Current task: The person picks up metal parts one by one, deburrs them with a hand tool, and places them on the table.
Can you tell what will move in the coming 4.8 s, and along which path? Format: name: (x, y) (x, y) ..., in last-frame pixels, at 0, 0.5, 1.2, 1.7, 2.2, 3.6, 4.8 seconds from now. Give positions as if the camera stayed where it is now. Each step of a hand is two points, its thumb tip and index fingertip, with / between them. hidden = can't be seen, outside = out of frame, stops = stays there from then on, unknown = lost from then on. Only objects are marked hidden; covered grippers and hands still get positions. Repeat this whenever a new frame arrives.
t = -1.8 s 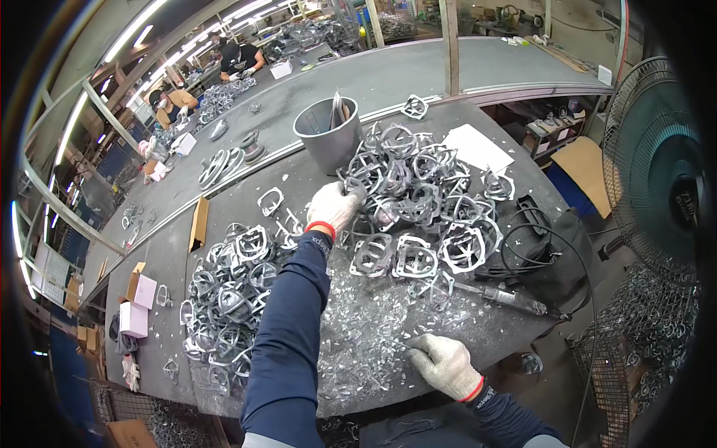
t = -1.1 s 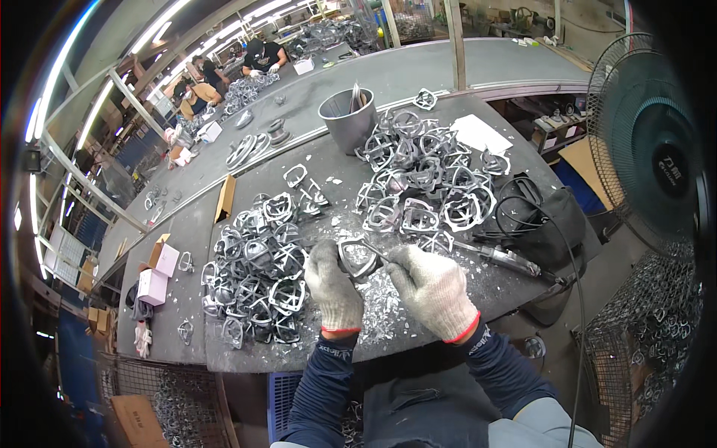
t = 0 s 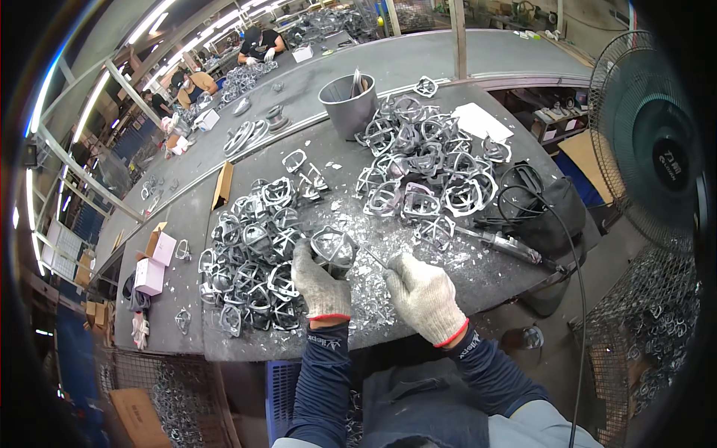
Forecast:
thin metal deburring file: (378, 260) (379, 260) (380, 261) (418, 272) (410, 251) (388, 260) (415, 279)
gray cast metal frame: (333, 249) (377, 266) hidden hidden hidden hidden hidden
gray cast metal frame: (383, 199) (383, 199) (383, 199) (383, 199) (349, 205) (349, 244) hidden
left hand: (305, 240)/(315, 233) (356, 252)/(365, 260) (268, 168)/(268, 173) (385, 211)/(380, 192) (336, 209)/(341, 196) (350, 244)/(342, 236) (259, 196)/(249, 192)
right hand: (388, 276)/(395, 273) (373, 260)/(384, 262) (391, 270)/(386, 272) (426, 282)/(423, 274) (422, 267)/(418, 257) (402, 275)/(408, 268) (425, 287)/(421, 283)

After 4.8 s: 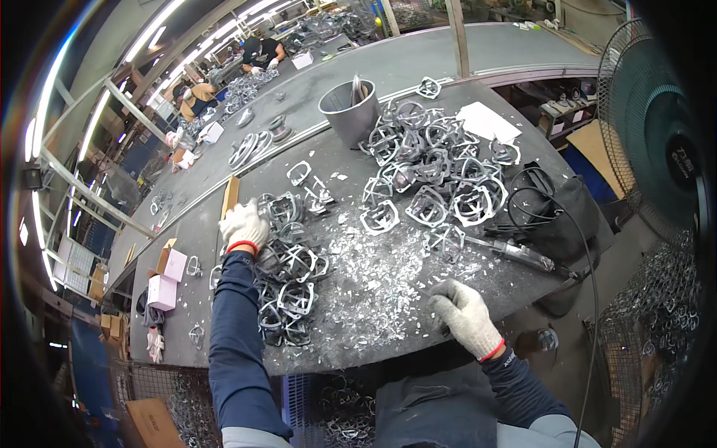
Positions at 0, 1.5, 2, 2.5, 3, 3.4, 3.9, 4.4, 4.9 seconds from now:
thin metal deburring file: (423, 293) (401, 282) (392, 285) (384, 275) (410, 281) (424, 286) (424, 276) (397, 249) (396, 251)
gray cast metal frame: (380, 217) (364, 289) (360, 276) (396, 306) (261, 206) hidden hidden hidden hidden
gray cast metal frame: (378, 192) (378, 192) (378, 192) (378, 192) (378, 192) (378, 192) (374, 193) (381, 256) (400, 279)
left hand: (263, 213)/(253, 209) (326, 272)/(346, 283) (332, 255)/(352, 277) (386, 283)/(394, 297) (263, 189)/(256, 209) (300, 193)/(292, 186) (384, 203)/(357, 192) (399, 262)/(368, 240) (413, 268)/(393, 262)
right hand: (434, 302)/(429, 298) (419, 293)/(421, 289) (402, 300)/(410, 293) (398, 287)/(405, 284) (422, 290)/(423, 288) (434, 297)/(433, 294) (437, 288)/(436, 286) (412, 265)/(414, 258) (409, 270)/(419, 265)

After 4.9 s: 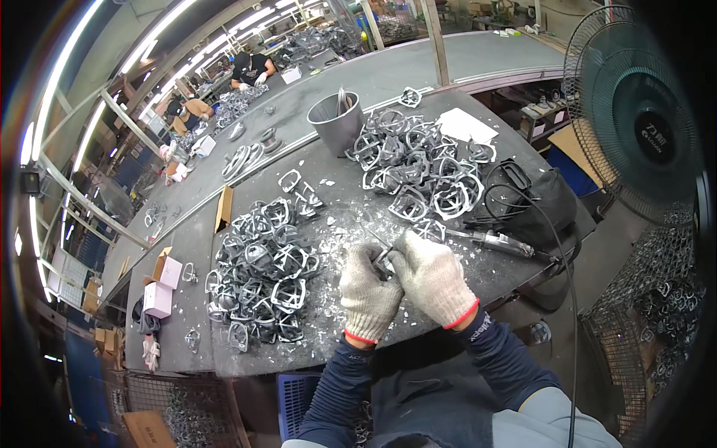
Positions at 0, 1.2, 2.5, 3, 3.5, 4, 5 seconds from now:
thin metal deburring file: (380, 240) (388, 271) (447, 276) (434, 261) (420, 262) (403, 263) (420, 255)
gray cast metal frame: (383, 262) (352, 266) hidden hidden hidden hidden hidden
gray cast metal frame: (428, 232) (428, 232) (428, 232) (385, 258) (402, 282) (380, 266) hidden
left hand: (396, 256)/(377, 251) (320, 254)/(320, 247) (407, 241)/(396, 237) (400, 276)/(382, 275) (415, 303)/(404, 296) (387, 285)/(378, 286) (267, 214)/(259, 199)
right hand: (392, 256)/(402, 253) (403, 285)/(407, 281) (455, 286)/(452, 280) (447, 277)/(445, 262) (425, 284)/(423, 272) (419, 276)/(418, 265) (439, 266)/(433, 260)

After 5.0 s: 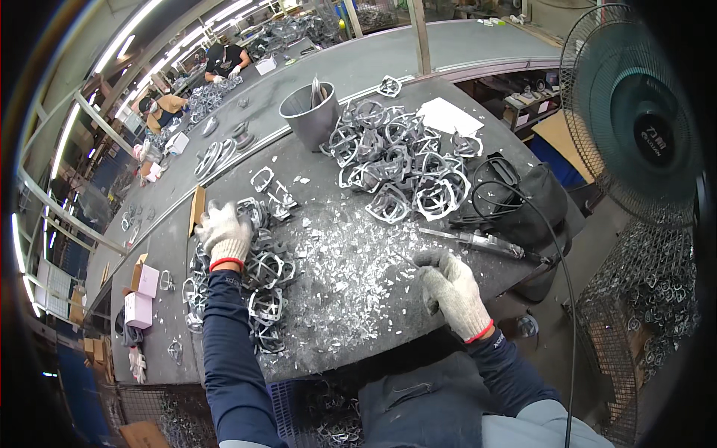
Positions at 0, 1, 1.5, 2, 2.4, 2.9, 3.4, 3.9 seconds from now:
thin metal deburring file: (406, 260) (372, 265) (383, 283) (375, 287) (378, 285) (375, 289) (384, 295) (392, 299)
gray cast metal frame: (388, 205) (358, 279) (359, 294) (343, 284) (335, 285) (336, 292) (360, 285) hidden
left hand: (241, 217)/(231, 202) (332, 273)/(346, 267) (335, 287)/(344, 280) (324, 270)/(338, 272) (301, 271)/(314, 273) (309, 285)/(326, 283) (335, 278)/(344, 277) (268, 216)/(261, 215)
right hand: (426, 272)/(419, 264) (391, 283)/(387, 270) (406, 302)/(399, 287) (389, 302)/(390, 291) (396, 307)/(399, 295) (394, 306)/(395, 296) (380, 286)/(383, 282) (407, 304)/(404, 299)

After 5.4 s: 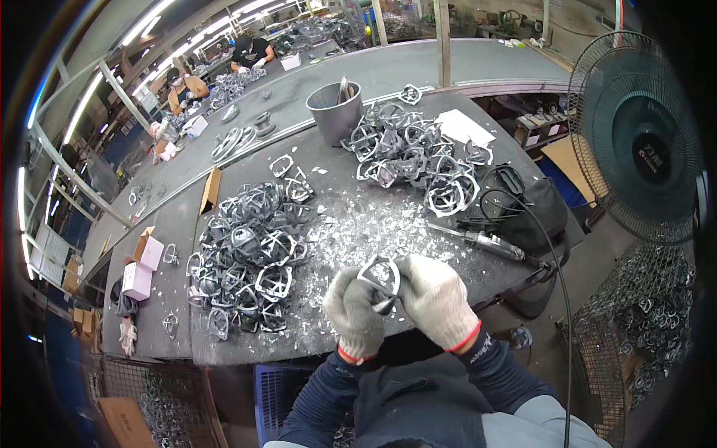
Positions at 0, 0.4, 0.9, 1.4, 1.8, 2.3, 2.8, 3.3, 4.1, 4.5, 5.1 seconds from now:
thin metal deburring file: hidden (381, 260) (374, 248) (416, 277) (418, 279) (417, 279) (415, 252) (385, 256) (371, 251) (387, 273) (383, 253)
gray cast metal frame: (379, 281) (359, 267) (379, 271) (309, 211) (309, 218) stops
gray cast metal frame: (384, 175) (384, 175) (384, 175) (384, 175) (384, 175) (385, 185) (380, 238) (380, 263) (376, 275) (321, 245) (366, 279)
left hand: (353, 277)/(369, 281) (336, 258)/(349, 266) (369, 267)/(375, 265) (323, 216)/(314, 208) (371, 197)/(363, 182) (391, 200)/(372, 184) (390, 253)/(375, 243) (402, 275)/(361, 240) (377, 278)/(365, 261) (298, 239)/(313, 247) (351, 260)/(364, 267)
right hand: (400, 281)/(396, 270) (396, 276)/(395, 265) (388, 263)/(392, 256) (434, 286)/(430, 282) (434, 288)/(431, 283) (433, 288)/(431, 283) (434, 264)/(432, 257) (402, 274)/(400, 261) (389, 262)/(391, 255) (404, 282)/(403, 274) (395, 266)/(397, 258)

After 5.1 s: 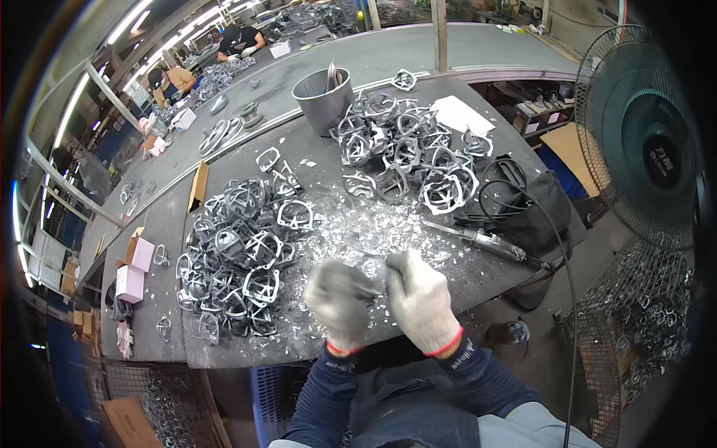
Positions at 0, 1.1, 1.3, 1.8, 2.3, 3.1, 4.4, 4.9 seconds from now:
thin metal deburring file: (374, 255) (402, 263) (419, 251) (416, 249) (411, 243) (393, 266) (377, 267) hidden
gray cast metal frame: (356, 284) (317, 252) (312, 248) stops
gray cast metal frame: (358, 185) (358, 185) (365, 212) (382, 241) (398, 257) (385, 283) (368, 283) (319, 252)
left hand: (338, 265)/(354, 272) (347, 190)/(337, 183) (353, 191)/(351, 193) (378, 238)/(360, 218) (388, 244)/(385, 237) (355, 269)/(368, 266) (362, 275)/(364, 270) (318, 253)/(313, 250)
right hand: (388, 269)/(389, 261) (413, 279)/(403, 270) (433, 259)/(425, 251) (434, 266)/(429, 258) (428, 261)/(426, 250) (413, 286)/(410, 273) (380, 289)/(388, 284) (378, 300)/(380, 295)

